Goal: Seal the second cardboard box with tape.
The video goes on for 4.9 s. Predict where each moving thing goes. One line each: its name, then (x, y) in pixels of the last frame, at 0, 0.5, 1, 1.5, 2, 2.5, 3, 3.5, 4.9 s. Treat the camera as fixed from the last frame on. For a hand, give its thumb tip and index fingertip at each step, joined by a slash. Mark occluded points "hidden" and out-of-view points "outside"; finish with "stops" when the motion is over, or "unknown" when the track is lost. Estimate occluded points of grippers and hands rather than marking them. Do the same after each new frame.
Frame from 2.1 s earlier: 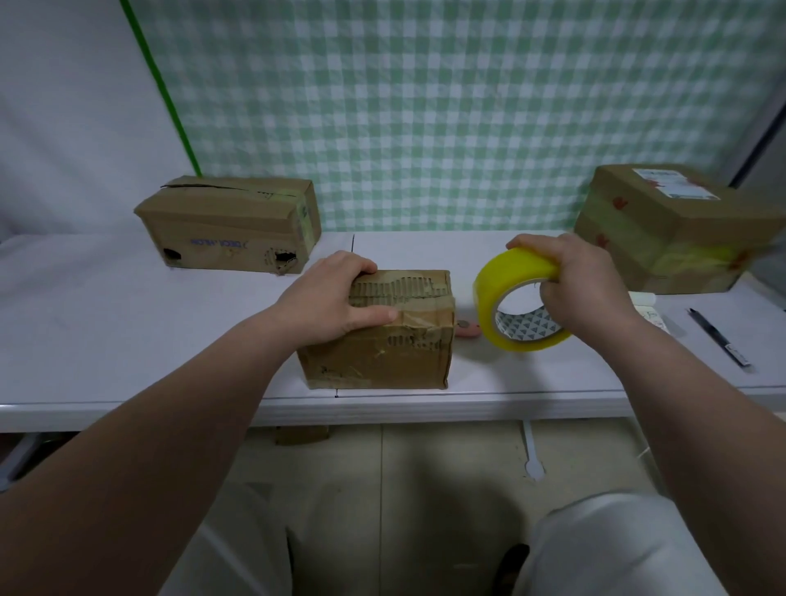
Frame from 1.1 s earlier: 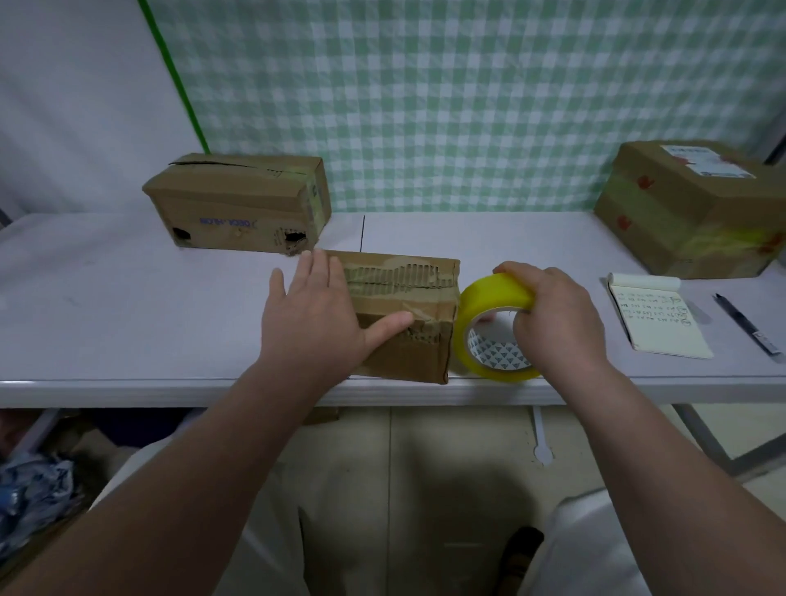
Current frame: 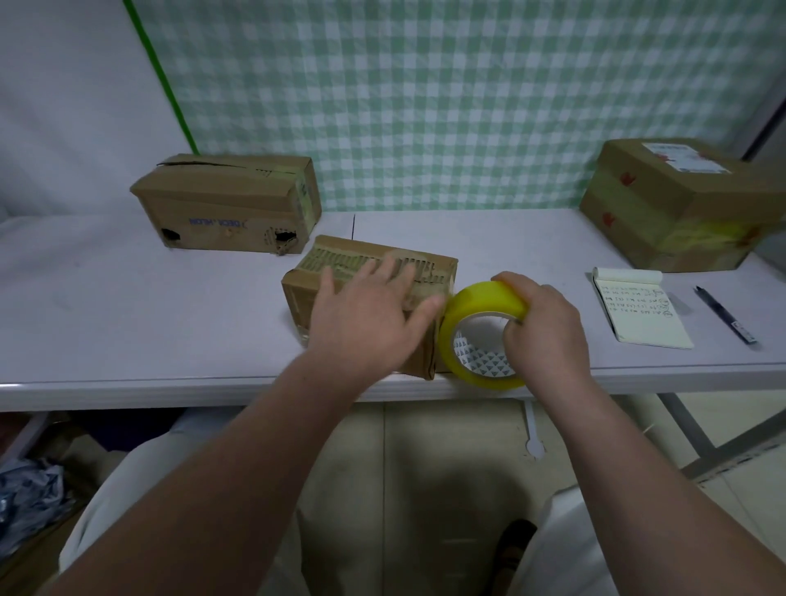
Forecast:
small brown cardboard box: (366, 305) (371, 304) (376, 307) (393, 288) (380, 303) (385, 296) (385, 294) (374, 291) (350, 287)
yellow tape roll: (486, 335) (487, 335) (501, 304) (404, 151) (377, 183) (494, 181) (507, 233) (489, 266) (454, 270)
left hand: (439, 291)/(417, 251) (425, 288)/(394, 245) (437, 334)/(466, 246) (394, 255)/(375, 195) (386, 253)/(372, 217) (385, 253)/(368, 212) (386, 254)/(367, 213) (362, 234)/(337, 201) (393, 252)/(390, 197)
right hand: (526, 320)/(495, 270) (520, 316)/(498, 267) (518, 286)/(516, 234) (402, 103)/(437, 59) (391, 203)/(397, 172) (516, 152)/(503, 107) (542, 212)/(517, 171) (518, 256)/(507, 230) (459, 272)/(477, 262)

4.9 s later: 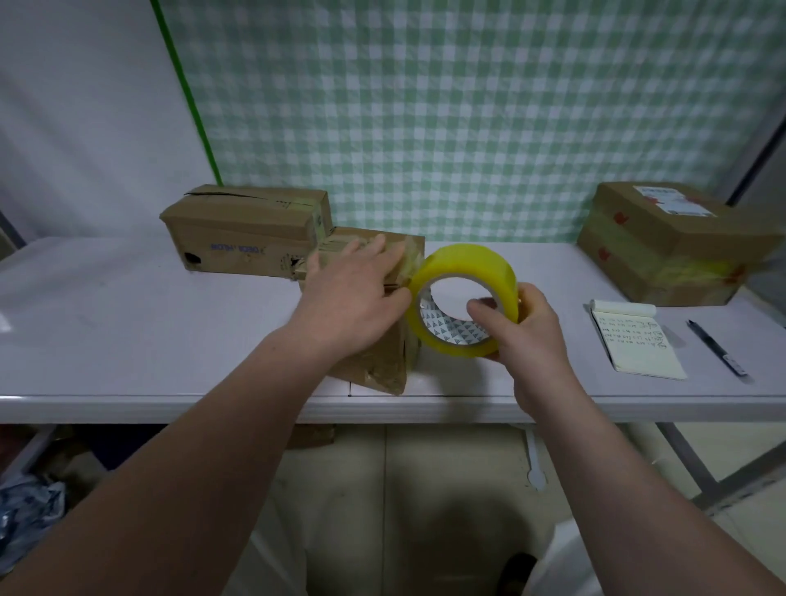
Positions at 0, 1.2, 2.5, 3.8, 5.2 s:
small brown cardboard box: (366, 312) (353, 329) (362, 318) (369, 326) (376, 328)
yellow tape roll: (462, 300) (353, 230) (417, 366) (434, 385) (466, 375)
left hand: (407, 282)/(405, 232) (351, 365)/(337, 274) (388, 343)/(340, 274) (351, 283)/(344, 253) (370, 388)/(464, 291)
right hand: (466, 301)/(483, 293) (335, 191)/(336, 217) (405, 304)/(402, 347) (437, 335)/(442, 368) (432, 347)/(457, 351)

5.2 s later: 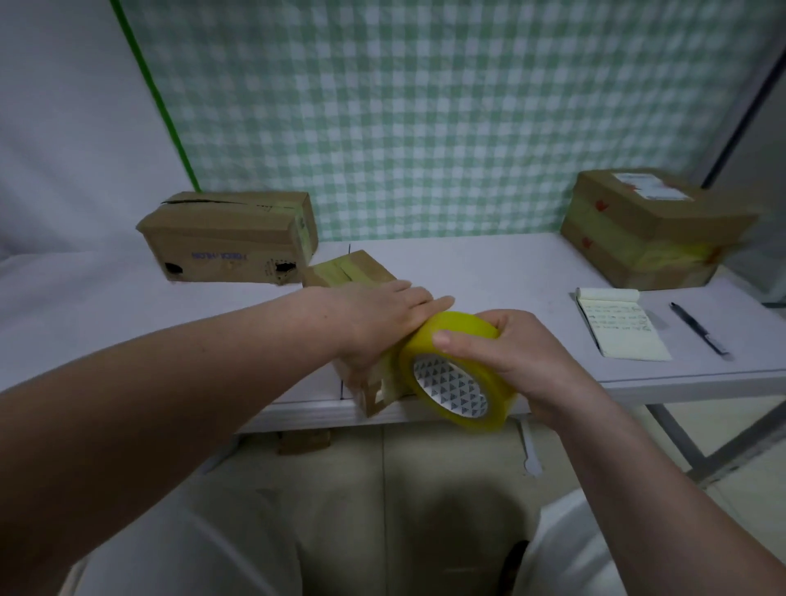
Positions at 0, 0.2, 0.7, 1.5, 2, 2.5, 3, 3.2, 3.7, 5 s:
small brown cardboard box: (365, 329) (374, 329) (379, 320) (372, 319) (374, 319) (376, 318) (381, 315) (385, 315) (392, 317) (408, 301)
yellow tape roll: (457, 371) (453, 326) (387, 211) (458, 226) (480, 254) (480, 295) (479, 301) (487, 303) (481, 285) (463, 351)
left hand: (363, 390)/(451, 287) (382, 359)/(452, 256) (368, 322)/(380, 253) (384, 284)/(374, 237) (385, 289)/(376, 240) (381, 276)/(363, 217) (428, 293)/(380, 225) (434, 308)/(392, 232) (410, 303)/(412, 238) (408, 302)/(427, 241)
right hand: (421, 346)/(447, 348) (435, 363)/(441, 298) (410, 208)/(400, 139) (490, 219)/(467, 159) (509, 246)/(471, 179) (509, 289)/(485, 223) (496, 296)/(492, 236) (474, 307)/(482, 268) (469, 198)/(452, 225) (478, 303)/(465, 322)

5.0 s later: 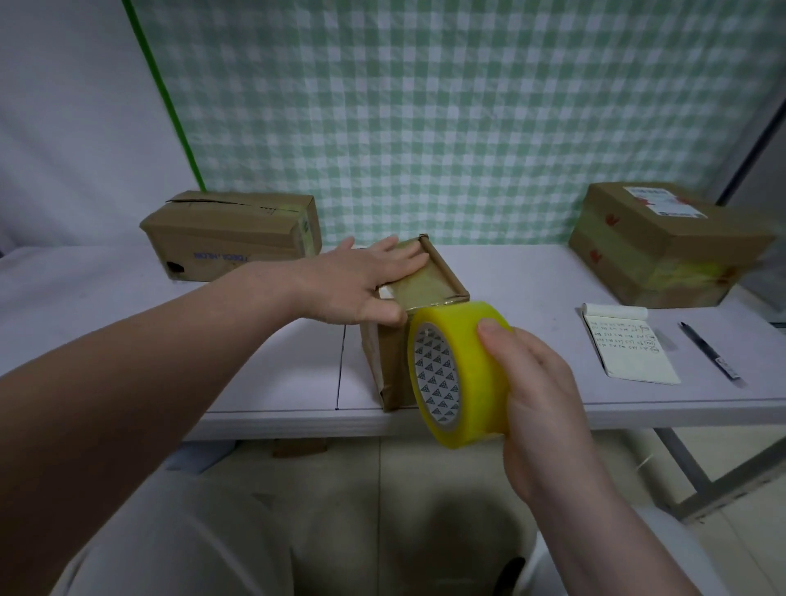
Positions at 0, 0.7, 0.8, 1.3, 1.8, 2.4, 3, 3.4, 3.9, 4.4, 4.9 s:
small brown cardboard box: (407, 315) (411, 317) (414, 318) (414, 313) (409, 301) (395, 297) stops
yellow tape roll: (459, 374) (459, 418) (460, 442) (431, 409) (413, 393) (399, 388) (390, 402) (392, 396) (391, 396) (390, 399) (380, 402)
small pink cutter: (468, 346) (468, 346) (468, 346) (468, 346) (468, 346) (468, 346) (468, 346) (468, 346) (455, 341) (430, 330) (383, 329)
left hand: (406, 317)/(429, 254) (403, 325)/(448, 270) (399, 325)/(449, 270) (448, 287)/(446, 252) (414, 300)/(397, 244) (406, 340)/(396, 326) (406, 345)/(409, 348) (400, 338)/(400, 327) (401, 342)/(406, 334) (400, 338)/(407, 337) (398, 341)/(399, 345)
right hand: (476, 325)/(463, 343) (473, 393)/(447, 408) (478, 407)/(446, 420) (433, 363)/(418, 388) (416, 349)/(401, 365) (441, 309)/(444, 340) (380, 301)/(391, 250) (466, 275)/(453, 268) (454, 329)/(453, 336) (413, 317)/(429, 324) (382, 309)/(402, 315)

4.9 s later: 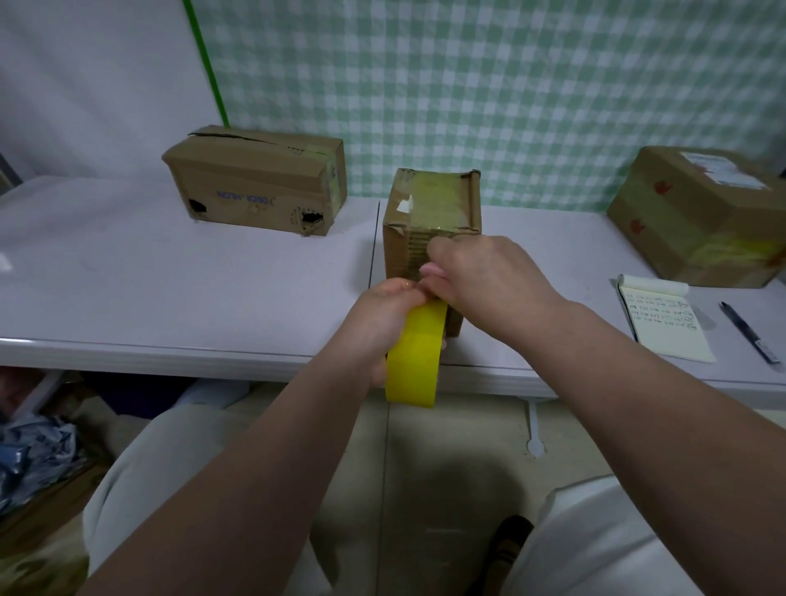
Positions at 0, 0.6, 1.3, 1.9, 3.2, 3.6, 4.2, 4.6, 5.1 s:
small brown cardboard box: (430, 243) (430, 243) (430, 243) (430, 243) (430, 243) (425, 250) (425, 251) (423, 252) (413, 254)
yellow tape roll: (416, 351) (408, 348) (404, 394) (410, 391) (303, 319) (320, 326) stops
small pink cutter: (434, 272) (479, 289) (484, 321) (499, 327) (488, 317) (493, 326) stops
left hand: (433, 293)/(434, 297) (433, 292)/(432, 292) (441, 341)/(446, 341) (446, 344)/(452, 320) (366, 309)/(348, 281) (433, 236)/(404, 178) (437, 267)/(416, 203) (417, 281)/(418, 196) (429, 200)/(379, 166)
right hand: (421, 258)/(441, 266) (466, 277)/(486, 280) (435, 326)/(466, 324) (449, 335)/(477, 327) (485, 306)/(504, 288) (484, 207)/(474, 190) (422, 236)/(449, 202) (416, 270)/(450, 206) (453, 232)/(447, 215)

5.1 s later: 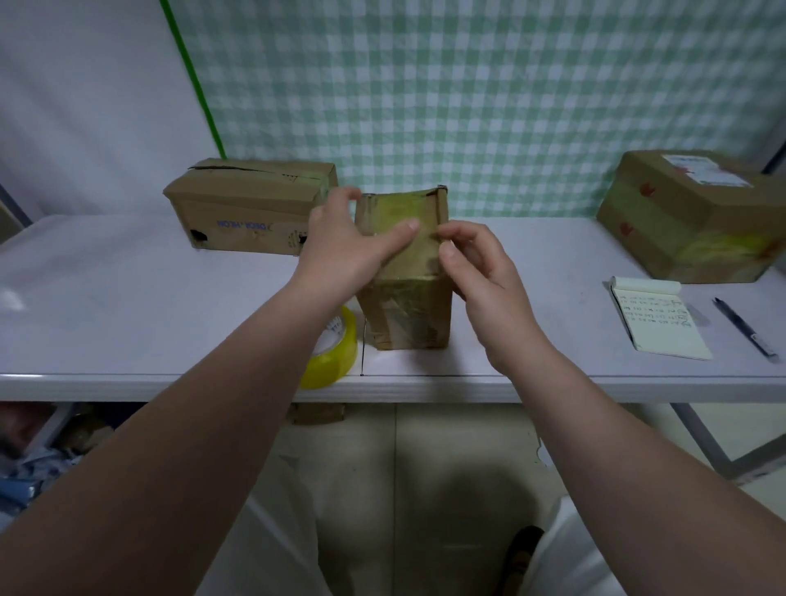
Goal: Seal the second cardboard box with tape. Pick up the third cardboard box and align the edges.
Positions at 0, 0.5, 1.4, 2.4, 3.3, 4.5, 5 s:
small brown cardboard box: (405, 270) (426, 324) (471, 229) (610, 226) stops
long cardboard box with blue print and torn holes: (253, 206) (253, 206) (253, 206) (253, 206) (253, 206) (445, 276) (451, 284)
left hand: (416, 219)/(368, 190) (429, 316)/(438, 253) (449, 233)/(428, 208) (431, 199)/(438, 198) (307, 208)/(313, 211) (439, 254)/(432, 250) (407, 267)/(440, 244)
right hand: (440, 248)/(432, 233) (491, 255)/(426, 293) (475, 243)/(520, 199) (513, 215)/(516, 203) (392, 284)/(393, 272) (539, 296)/(525, 281) (458, 270)/(440, 260)

